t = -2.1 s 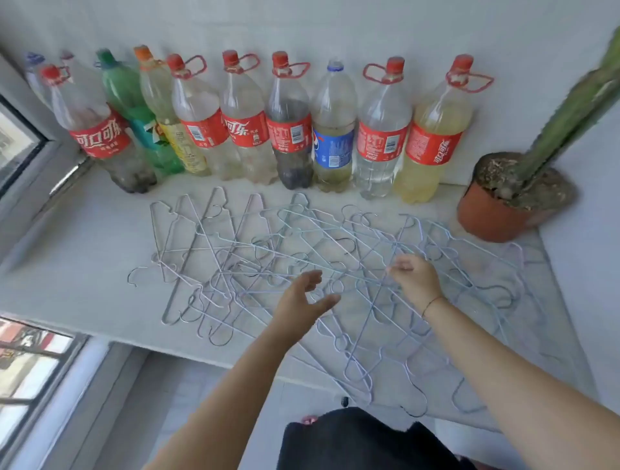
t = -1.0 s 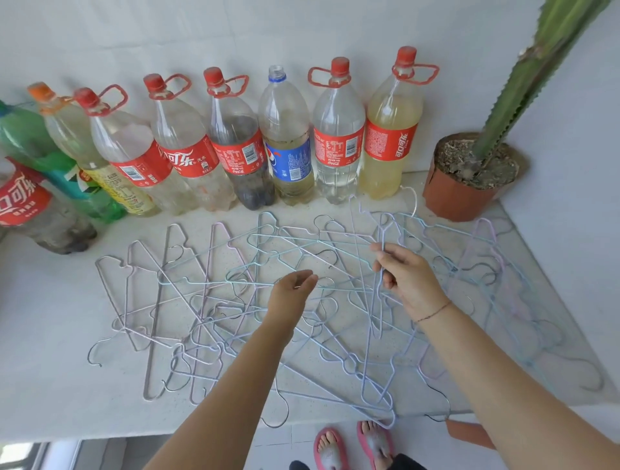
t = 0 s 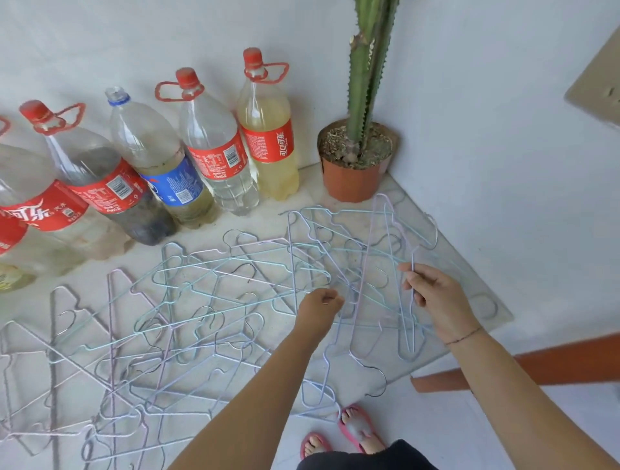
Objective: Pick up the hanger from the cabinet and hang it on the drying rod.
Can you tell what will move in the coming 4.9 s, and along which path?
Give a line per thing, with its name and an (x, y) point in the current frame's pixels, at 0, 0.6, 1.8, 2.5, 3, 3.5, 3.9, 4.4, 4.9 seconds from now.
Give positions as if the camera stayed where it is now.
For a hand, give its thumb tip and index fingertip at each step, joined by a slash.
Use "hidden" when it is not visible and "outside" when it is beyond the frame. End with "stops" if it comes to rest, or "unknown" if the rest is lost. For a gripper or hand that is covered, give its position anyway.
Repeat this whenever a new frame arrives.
pale blue wire hanger: (405, 281) (468, 295) (450, 244) (231, 289) (100, 384) outside hidden hidden hidden
pink wire hanger: (378, 262) (394, 262) (342, 253) (186, 329) (81, 453) hidden hidden hidden hidden
left hand: (341, 296)/(338, 294) (405, 291)/(399, 285) (330, 229)/(331, 235) (145, 290)/(122, 304) outside/(34, 385) unknown
right hand: (408, 272)/(400, 264) (470, 288)/(462, 277) (465, 236)/(452, 225) (163, 237)/(158, 262) outside/(2, 388) unknown

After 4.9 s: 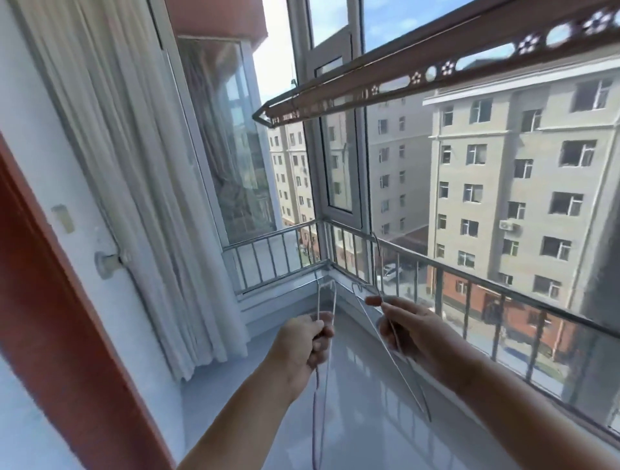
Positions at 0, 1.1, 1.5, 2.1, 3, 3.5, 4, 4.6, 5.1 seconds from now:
pale blue wire hanger: (389, 339) (272, 209) (278, 179) (285, 149) (290, 154) (292, 158) hidden hidden hidden
pink wire hanger: (322, 363) (243, 212) (250, 192) (268, 159) (278, 162) (275, 166) hidden hidden hidden
left hand: (321, 324)/(335, 318) (242, 200)/(249, 197) (252, 178)/(257, 177) (262, 152)/(267, 152) (270, 155)/(273, 160) (288, 191)/(294, 193) (329, 202)/(341, 197) (389, 266)/(421, 262) (525, 423)/(614, 447)
right hand: (379, 308)/(364, 303) (260, 192)/(256, 190) (269, 168)/(264, 166) (278, 141)/(272, 140) (287, 146)/(284, 149) (299, 177)/(312, 170) (337, 195)/(359, 192) (419, 262)/(456, 264) outside

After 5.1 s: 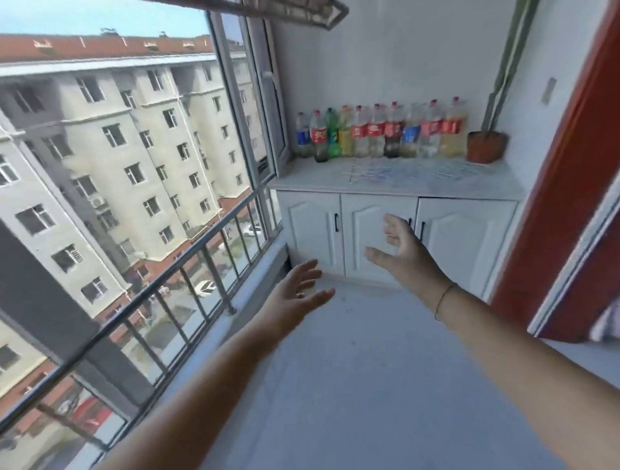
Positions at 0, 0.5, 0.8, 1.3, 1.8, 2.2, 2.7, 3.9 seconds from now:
lavender wire hanger: hidden hidden hidden hidden (442, 164) (442, 164) (440, 166) (396, 154)
left hand: (334, 290)/(320, 260) (402, 188)/(394, 173) (431, 162)/(423, 151) (445, 154)/(439, 146) (443, 158)/(439, 156) (455, 163)/(449, 164) (454, 170)/(449, 173) (397, 144)/(399, 143)
right hand: (363, 248)/(381, 215) (432, 170)/(447, 151) (455, 152)/(467, 138) (465, 152)/(470, 148) (466, 157)/(470, 156) (468, 161)/(472, 163) (471, 152)/(471, 151) (417, 161)/(419, 163)

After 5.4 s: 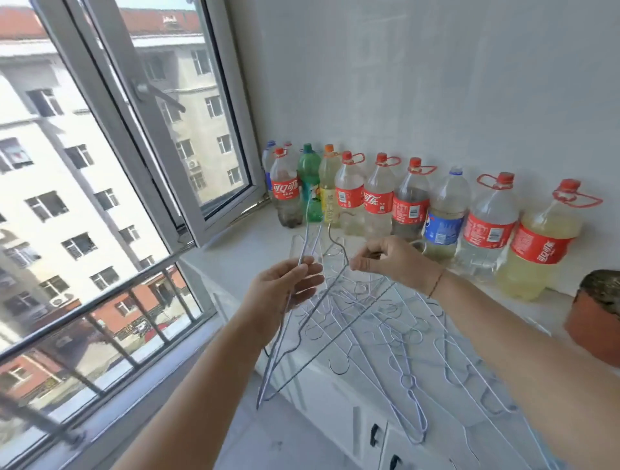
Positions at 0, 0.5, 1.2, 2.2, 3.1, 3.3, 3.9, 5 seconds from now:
lavender wire hanger: (289, 310) outside hidden hidden hidden hidden hidden hidden
pale green wire hanger: (334, 305) outside hidden hidden hidden hidden hidden hidden
left hand: (307, 267)/(315, 261) (133, 425)/(128, 395) unknown
right hand: (349, 264)/(353, 268) (135, 370)/(153, 344) unknown

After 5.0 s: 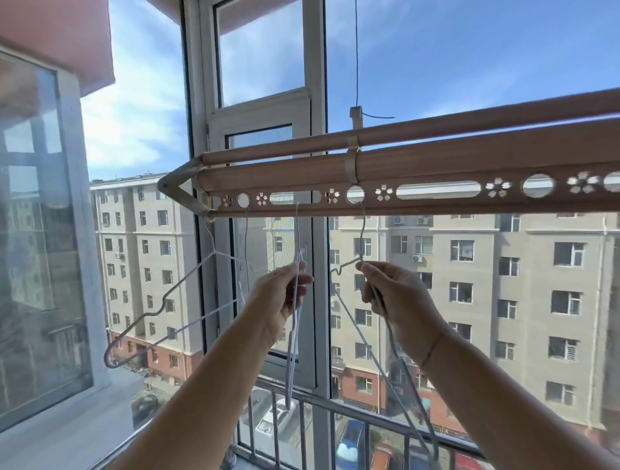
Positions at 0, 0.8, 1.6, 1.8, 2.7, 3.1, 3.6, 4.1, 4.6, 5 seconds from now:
lavender wire hanger: (294, 315) (281, 299) hidden hidden hidden hidden hidden hidden hidden hidden
pale green wire hanger: (378, 334) (345, 316) hidden hidden hidden hidden hidden hidden hidden hidden
left hand: (296, 267)/(310, 269) (319, 400)/(328, 402) unknown
right hand: (363, 264)/(353, 263) (421, 389)/(426, 374) unknown

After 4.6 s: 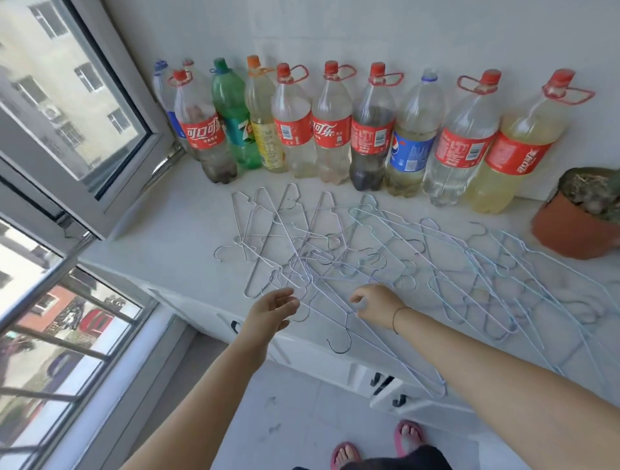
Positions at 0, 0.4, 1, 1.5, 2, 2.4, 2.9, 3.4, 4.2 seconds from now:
light lilac wire hanger: (363, 320) (364, 319) (341, 250) (338, 236) (340, 218) (361, 184) (381, 195) outside hidden
pale pink wire hanger: (266, 237) (266, 237) (274, 242) (272, 239) (261, 224) (237, 229) (187, 284) outside hidden
left hand: (297, 303)/(296, 291) (287, 296)/(285, 289) (262, 260)/(262, 262) (262, 245)/(263, 247) (269, 217)/(273, 212) (216, 240)/(228, 235) (134, 338)/(148, 325) outside unknown
right hand: (358, 312)/(351, 301) (351, 302)/(344, 301) (348, 233)/(343, 230) (345, 223)/(341, 219) (343, 204)/(338, 201) (361, 148)/(357, 151) (378, 151)/(371, 153) outside unknown

